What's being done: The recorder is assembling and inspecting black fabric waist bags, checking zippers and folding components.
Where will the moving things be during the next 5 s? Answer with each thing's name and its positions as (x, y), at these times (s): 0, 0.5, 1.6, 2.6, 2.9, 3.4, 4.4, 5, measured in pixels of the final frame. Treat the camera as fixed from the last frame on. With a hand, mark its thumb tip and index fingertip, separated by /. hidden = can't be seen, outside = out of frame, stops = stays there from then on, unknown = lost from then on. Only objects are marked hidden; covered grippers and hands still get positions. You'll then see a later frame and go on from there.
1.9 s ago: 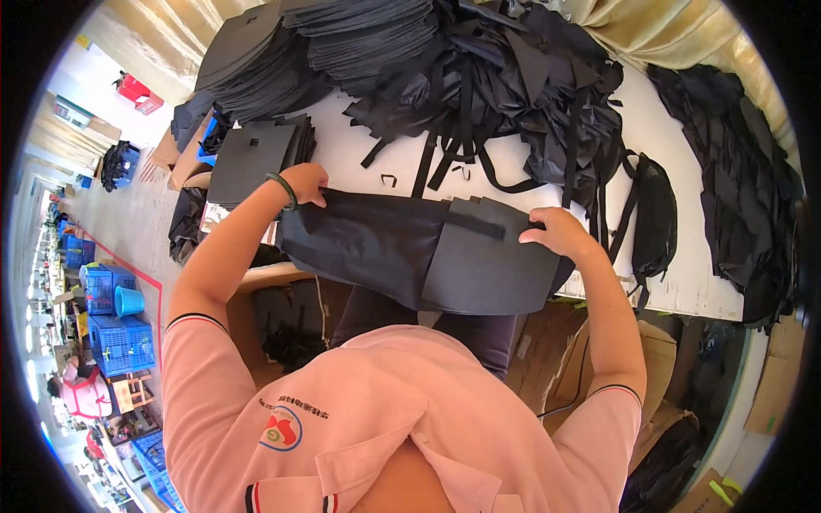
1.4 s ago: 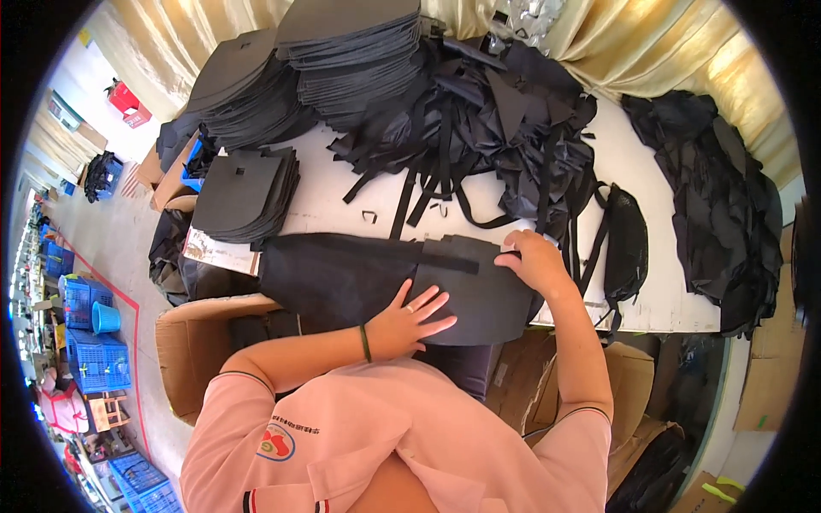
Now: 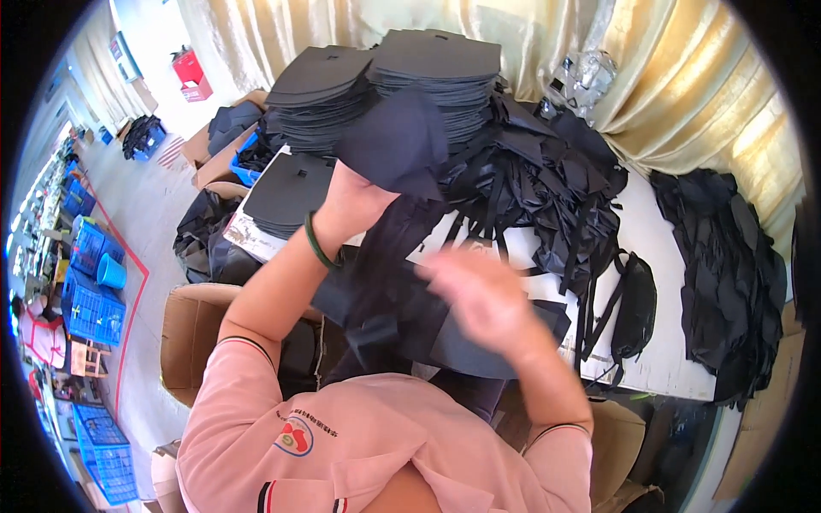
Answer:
long black fabric piece: (391, 218) (355, 199) (435, 314) (418, 303) (430, 302) stops
dark grey slotted foam panel: (289, 190) (289, 190) (289, 190) (289, 190) (289, 190) (300, 186) (421, 251) (435, 301)
left hand: (416, 178)/(423, 139) (429, 102)/(440, 67) (300, 249)/(298, 241) (312, 240)/(312, 236) (408, 243)/(407, 230) (309, 228)/(306, 200) (365, 293)/(390, 265) (426, 265)/(425, 258)
right hand: (441, 289)/(426, 269) (460, 86)/(468, 62) (597, 319)/(595, 313) (470, 345)/(480, 302) (411, 276)/(414, 241) (431, 272)/(425, 272) (448, 248)/(445, 244) (463, 287)/(450, 279)

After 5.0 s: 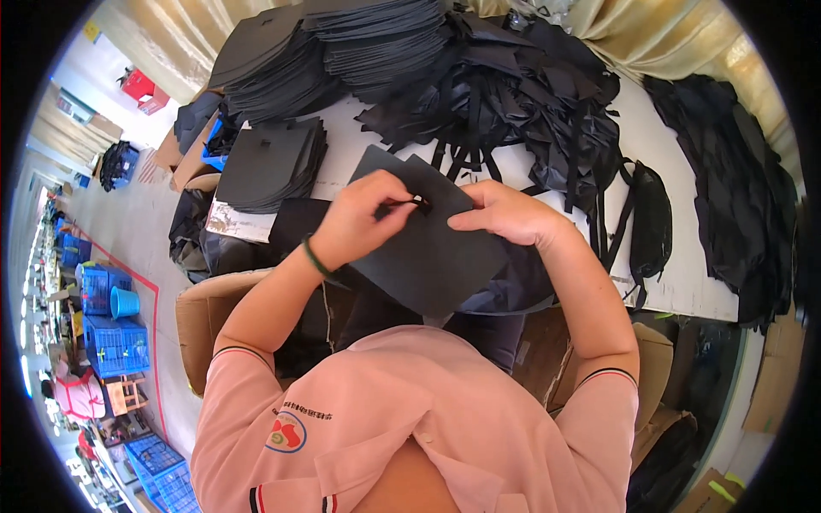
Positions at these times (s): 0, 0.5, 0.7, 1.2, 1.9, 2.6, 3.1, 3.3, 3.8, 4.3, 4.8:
long black fabric piece: hidden hidden hidden hidden hidden hidden (454, 142) (423, 180) (303, 103) (240, 156) (243, 200)
dark grey slotted foam panel: (423, 244) (492, 262) (492, 265) (483, 267) (482, 270) (489, 265) stops
black webbing strap: (418, 203) (387, 212) (459, 230) stops
left hand: (404, 206)/(400, 199) (244, 206)/(242, 210) (298, 196)/(293, 180) (472, 242)/(495, 226) (475, 241)/(500, 221) (467, 308)/(499, 262) (421, 162)/(432, 152) (416, 163)/(421, 144) (251, 73)/(288, 66) (190, 112)/(194, 117) (213, 146)/(225, 172)
right hand: (451, 222)/(437, 215) (512, 232)/(510, 208) (513, 237)/(512, 210) (509, 242)/(509, 207) (510, 242)/(512, 209) (505, 128)/(510, 106) (412, 232)/(411, 224) (386, 281)/(389, 273) (431, 224)/(421, 166) (437, 167)/(430, 120) (431, 140)/(423, 128)

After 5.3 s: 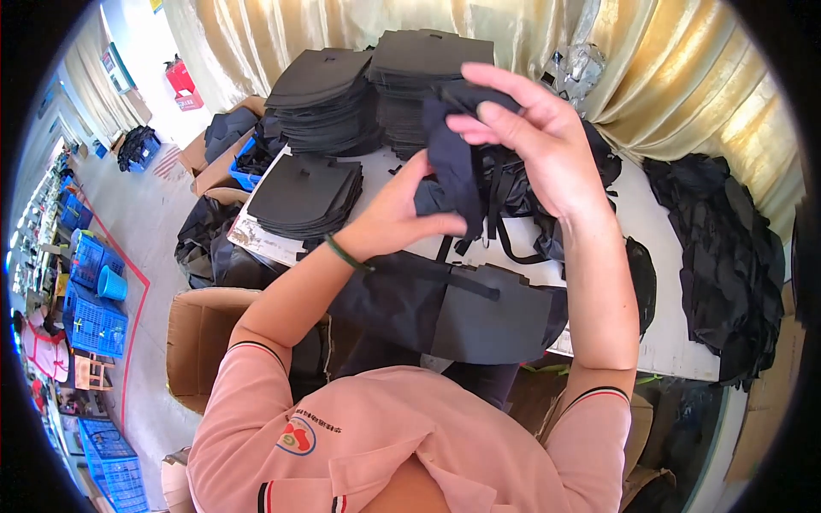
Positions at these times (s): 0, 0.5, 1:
long black fabric piece: (455, 154) (417, 152) (510, 205)
left hand: (454, 205)/(453, 153) (460, 82)/(480, 58) (411, 214)/(435, 197)
right hand: (487, 112)/(472, 72) (452, 27)/(412, 70) (593, 112)/(591, 160)

